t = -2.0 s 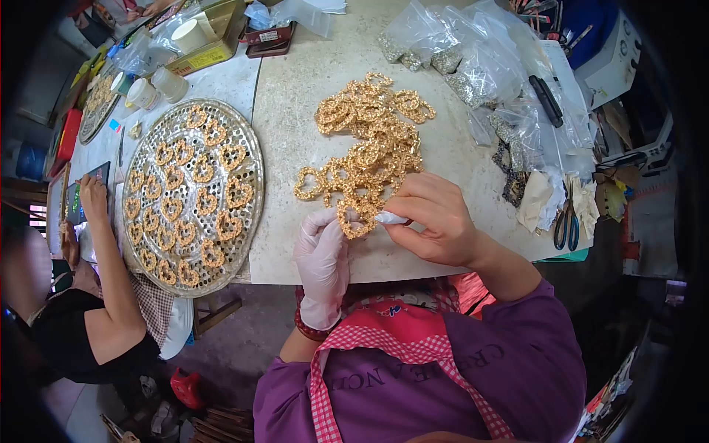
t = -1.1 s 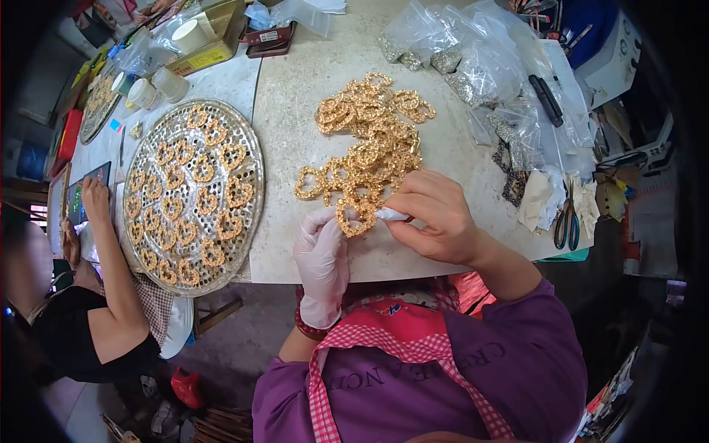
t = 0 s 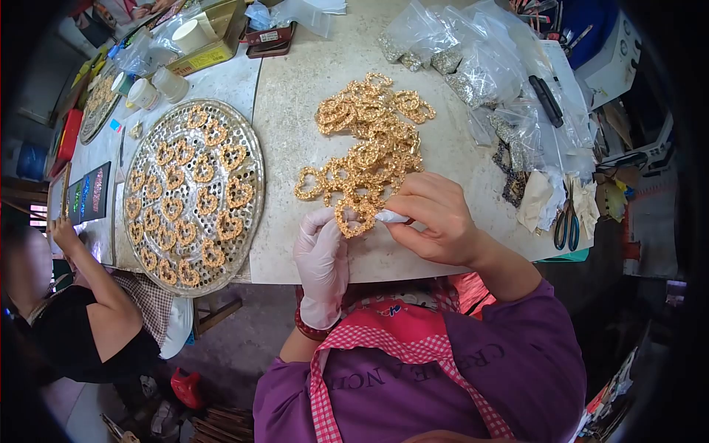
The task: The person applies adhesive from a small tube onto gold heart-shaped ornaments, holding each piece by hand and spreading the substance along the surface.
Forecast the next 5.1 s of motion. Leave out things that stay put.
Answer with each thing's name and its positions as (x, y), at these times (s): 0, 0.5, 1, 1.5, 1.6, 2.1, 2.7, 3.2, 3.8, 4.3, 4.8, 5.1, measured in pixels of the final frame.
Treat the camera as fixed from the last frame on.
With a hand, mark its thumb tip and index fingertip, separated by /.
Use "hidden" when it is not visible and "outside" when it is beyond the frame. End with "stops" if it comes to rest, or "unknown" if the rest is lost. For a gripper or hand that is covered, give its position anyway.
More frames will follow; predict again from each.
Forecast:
small white glue tube: (391, 217) (394, 213) (393, 214) (391, 216) (389, 217) (395, 209) (392, 210) (380, 233) (382, 212) (382, 205) stops
gold heart-shaped ornament: (356, 217) (355, 216) (354, 215) (354, 216) (354, 216) (353, 215) (302, 240) stops
left hand: (332, 222)/(334, 213) (331, 223)/(333, 212) (330, 221)/(332, 211) (331, 223)/(332, 209) (331, 223)/(332, 210) (331, 223)/(333, 212) (281, 242)/(276, 230) (368, 245)/(381, 225) (302, 234)/(305, 195) (288, 261)/(282, 220) (300, 253)/(284, 218) (289, 249)/(283, 223)
right hand: (394, 221)/(394, 208) (394, 217)/(393, 206) (396, 220)/(396, 208) (395, 218)/(390, 205) (394, 219)/(389, 207) (393, 213)/(391, 204) (382, 222)/(388, 217) (374, 253)/(382, 248) (385, 233)/(374, 219) (379, 223)/(380, 221) (385, 222)/(389, 217) (384, 221)/(385, 213)

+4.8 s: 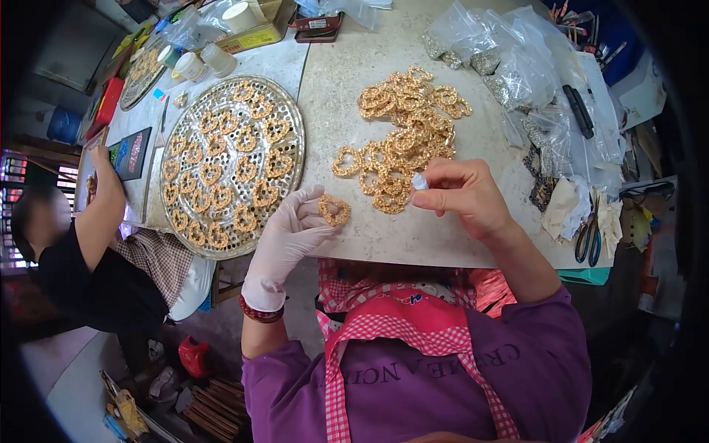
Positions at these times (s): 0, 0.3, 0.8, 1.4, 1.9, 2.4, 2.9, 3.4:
small white glue tube: (419, 183) (418, 183) (415, 183) (413, 184) (412, 187) (413, 192) (406, 193) (403, 197)
gold heart-shaped ornament: (333, 210) (334, 212) (337, 216) (335, 214) (348, 218) (372, 186) stops
left hand: (331, 225)/(320, 192) (321, 220)/(318, 196) (320, 221)/(316, 193) (323, 223)/(320, 199) (329, 216)/(328, 205) (352, 187)/(366, 180) (354, 188)/(360, 180) (356, 189)/(359, 183)
right hand: (415, 199)/(419, 197) (414, 199)/(416, 193) (413, 199)/(411, 189) (415, 199)/(408, 186) (414, 201)/(409, 189) (416, 205)/(414, 185) (411, 203)/(411, 187) (410, 205)/(405, 188)

